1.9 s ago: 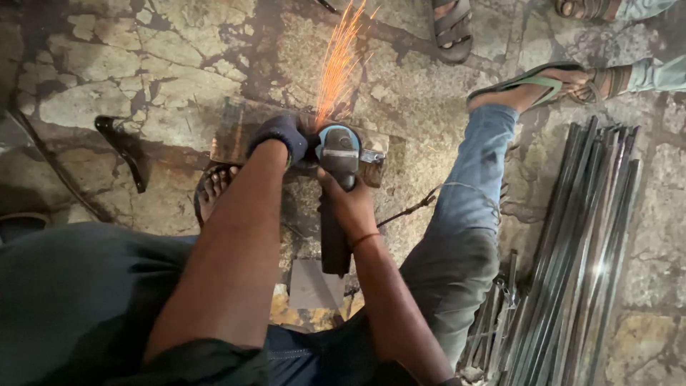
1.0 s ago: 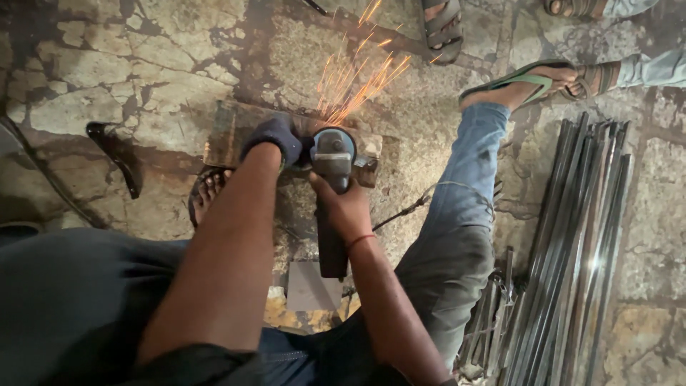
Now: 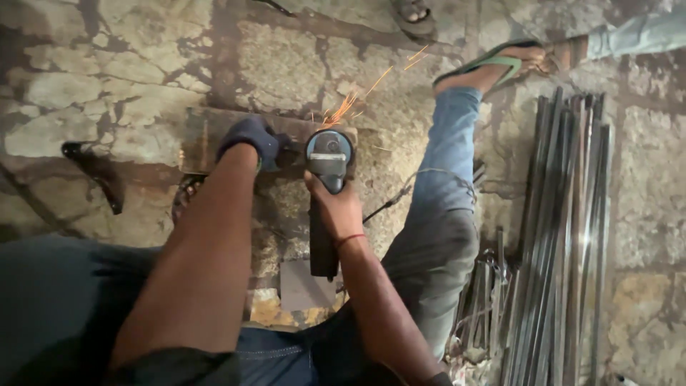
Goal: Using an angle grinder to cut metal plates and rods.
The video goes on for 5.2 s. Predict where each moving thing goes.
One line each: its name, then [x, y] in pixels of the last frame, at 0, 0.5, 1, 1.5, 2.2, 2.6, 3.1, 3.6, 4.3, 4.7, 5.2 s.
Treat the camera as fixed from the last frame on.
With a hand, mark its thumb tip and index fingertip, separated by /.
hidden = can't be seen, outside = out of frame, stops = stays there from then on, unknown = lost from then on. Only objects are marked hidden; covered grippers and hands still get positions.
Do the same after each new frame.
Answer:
angle grinder with blue disc: [326, 191] [348, 198] [360, 197] [365, 196] [350, 196] [351, 193] [349, 197] [340, 194] [337, 199] [335, 198] [339, 193]
curved flat metal hook: [294, 149] [296, 146] [316, 123] [305, 114] [283, 116] [271, 131] [285, 107] [305, 111] [299, 110] [296, 110] [293, 121]
left hand: [288, 142]/[271, 141] [284, 140]/[269, 139] [310, 128]/[296, 112] [309, 115]/[300, 103] [265, 95]/[266, 102] [254, 94]/[240, 119] [281, 81]/[273, 97] [320, 109]/[306, 109] [312, 108]/[305, 111] [289, 76]/[277, 96] [264, 80]/[263, 100]
right hand: [310, 178]/[323, 187] [343, 176]/[339, 185] [367, 171]/[358, 182] [369, 173]/[361, 181] [347, 174]/[344, 178] [350, 170]/[347, 179] [348, 173]/[345, 180] [338, 171]/[333, 183] [344, 168]/[328, 182] [331, 178]/[329, 187] [326, 184]/[331, 185]

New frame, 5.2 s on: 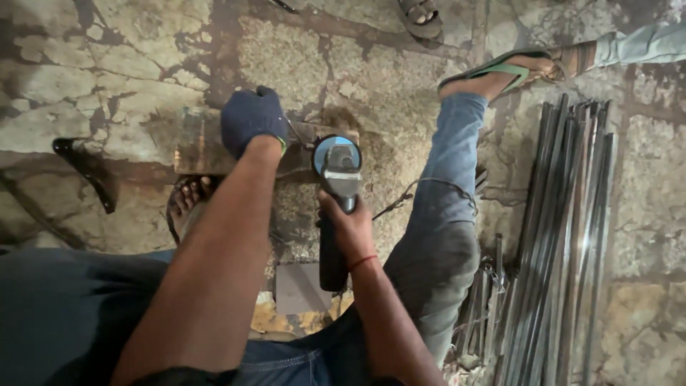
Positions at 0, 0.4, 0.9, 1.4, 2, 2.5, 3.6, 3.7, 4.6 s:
angle grinder with blue disc: [337, 204] [328, 209] [332, 217] [326, 216] [326, 212] [330, 209] [326, 220] [323, 221] [346, 218]
curved flat metal hook: [289, 128] [289, 128] [288, 129] [316, 117] [333, 132] [332, 132] [273, 145] [271, 145] [278, 145]
left hand: [260, 86]/[258, 105] [260, 91]/[255, 109] [269, 81]/[264, 105] [319, 108]/[304, 124] [334, 129]/[319, 134] [335, 124]/[317, 135] [250, 128]/[237, 142] [249, 124]/[243, 141] [253, 125]/[222, 143]
right hand: [324, 195]/[329, 195] [318, 197]/[322, 198] [332, 194]/[327, 205] [318, 194]/[317, 201] [312, 189]/[314, 200] [317, 188]/[318, 194] [344, 190]/[320, 201] [342, 190]/[315, 202] [352, 192]/[337, 206]

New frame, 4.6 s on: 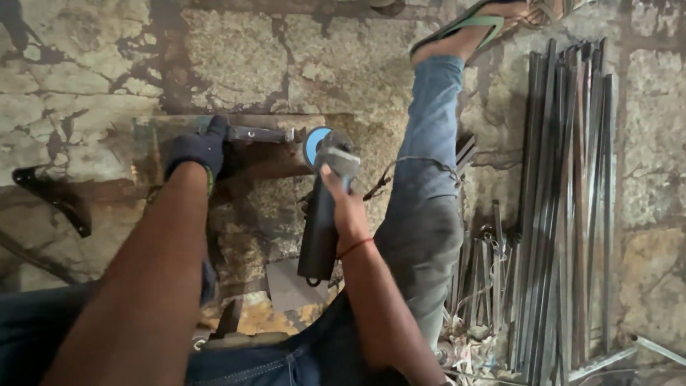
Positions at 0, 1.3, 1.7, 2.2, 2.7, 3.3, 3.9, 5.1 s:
angle grinder with blue disc: [326, 197] [320, 189] [319, 193] [316, 194] [325, 196] [322, 196] [318, 197] [346, 190]
curved flat metal hook: [254, 134] [251, 129] [276, 112] [281, 106] [271, 121] [272, 117] [264, 117] [258, 132]
left hand: [222, 117]/[197, 141] [219, 111]/[202, 131] [279, 89]/[260, 101] [290, 94]/[273, 107] [235, 81]/[236, 103] [233, 78]/[234, 101] [258, 98]/[246, 102] [248, 135]/[246, 130]
right hand: [326, 170]/[317, 186] [316, 164]/[311, 180] [306, 175]/[310, 182] [300, 177]/[305, 184] [316, 177]/[319, 183] [321, 172]/[317, 184] [321, 167]/[312, 187] [350, 161]/[342, 172]

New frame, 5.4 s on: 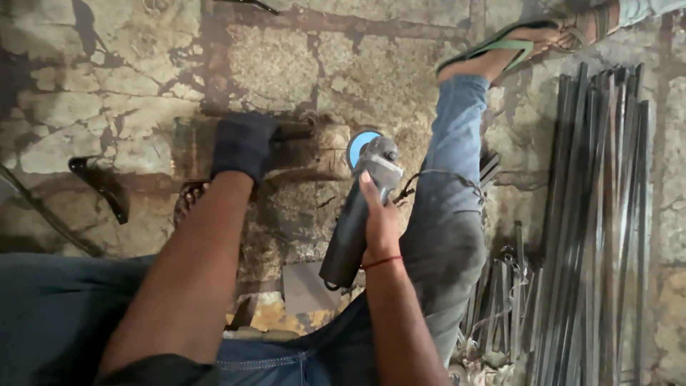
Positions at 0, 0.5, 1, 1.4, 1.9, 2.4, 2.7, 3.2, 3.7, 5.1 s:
angle grinder with blue disc: [360, 204] [363, 200] [356, 199] [346, 201] [340, 198] [332, 196] [320, 192] [316, 191] [321, 191] [358, 193]
curved flat metal hook: [285, 129] [278, 153] [291, 151] [295, 151] [292, 148] [291, 147] [287, 147] [287, 147] [284, 143] [256, 107]
left hand: [269, 131]/[270, 130] [285, 140]/[277, 144] [282, 137]/[264, 148] [267, 134]/[259, 132] [263, 137]/[263, 134] [260, 139]/[263, 130] [258, 137]/[260, 125] [261, 134]/[261, 127] [260, 134]/[260, 126] [269, 109]/[269, 113]
right hand: [367, 178]/[357, 187] [367, 174]/[357, 186] [351, 177]/[350, 186] [331, 185]/[339, 191] [322, 181]/[334, 187] [316, 177]/[325, 185] [309, 168]/[313, 179] [304, 170]/[307, 180] [305, 173]/[314, 178] [359, 170]/[354, 176]

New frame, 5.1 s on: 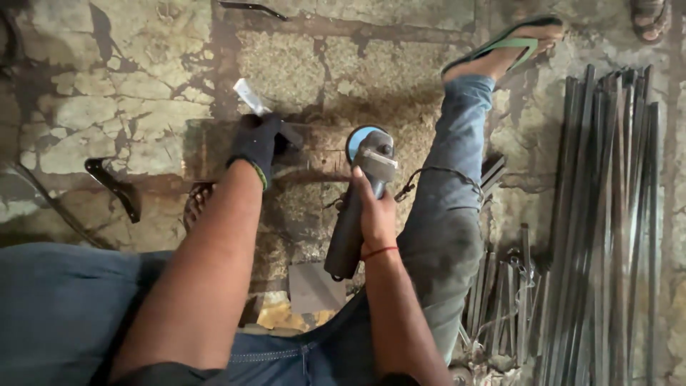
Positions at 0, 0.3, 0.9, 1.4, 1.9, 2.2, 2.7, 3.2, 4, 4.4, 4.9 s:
angle grinder with blue disc: [359, 196] [338, 195] [317, 196] [338, 198] [337, 196] [344, 192] [344, 196] [358, 185] [388, 144] [365, 208] [374, 211]
curved flat metal hook: [267, 114] [253, 125] [264, 128] [257, 74] [274, 26] [293, 42] outside stops
curved flat metal hook: [115, 187] [115, 187] [115, 187] [115, 187] [115, 187] [115, 187] [115, 187] [101, 194] [81, 206] [168, 168] [282, 177]
left hand: [277, 115]/[277, 119] [263, 128]/[257, 130] [268, 130]/[263, 137] [244, 73]/[263, 64] outside outside outside outside [104, 222]/[112, 223] [164, 208]/[157, 202] [250, 175]/[247, 173]
right hand: [359, 173]/[355, 180] [334, 176]/[332, 185] [314, 177]/[311, 189] [339, 176]/[338, 177] [345, 170]/[336, 177] [347, 171]/[333, 185] [354, 165]/[339, 177] [363, 179]/[367, 163] [402, 180]/[398, 173] [383, 195]/[368, 196] [386, 199]/[373, 199]

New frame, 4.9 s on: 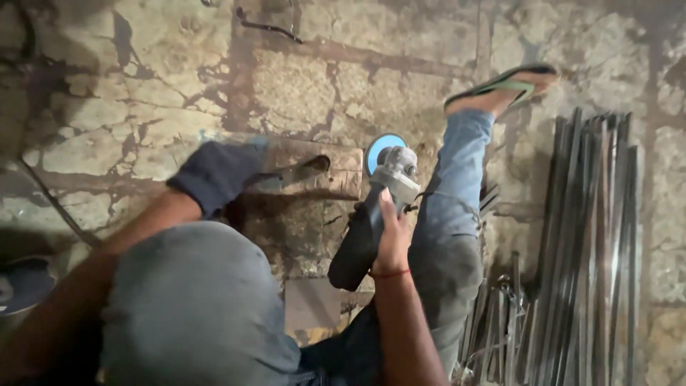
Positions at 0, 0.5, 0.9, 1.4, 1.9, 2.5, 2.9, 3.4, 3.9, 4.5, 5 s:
angle grinder with blue disc: [375, 207] [377, 201] [381, 196] [371, 195] [360, 190] [347, 194] [341, 201] [346, 205] [364, 211] [338, 195] [324, 192]
curved flat metal hook: [284, 172] [286, 177] [274, 163] [286, 143] [289, 131] [296, 131] [296, 135] [301, 136] [308, 136] [298, 138] [290, 143]
left hand: [253, 168]/[249, 165] [315, 115]/[323, 89] [317, 139]/[303, 124] [267, 135]/[264, 132] [258, 122]/[259, 125] [261, 127]/[263, 131] [263, 128]/[263, 132] [261, 129]/[262, 133] [259, 126]/[259, 131] [266, 128]/[267, 136] [282, 134]/[274, 137]
right hand: [388, 196]/[374, 197] [389, 185]/[373, 190] [391, 182]/[381, 183] [374, 181]/[368, 183] [354, 178]/[353, 184] [339, 176]/[339, 184] [332, 181]/[333, 189] [337, 184]/[338, 197] [361, 186]/[358, 194] [328, 181]/[328, 191] [310, 180]/[316, 189]

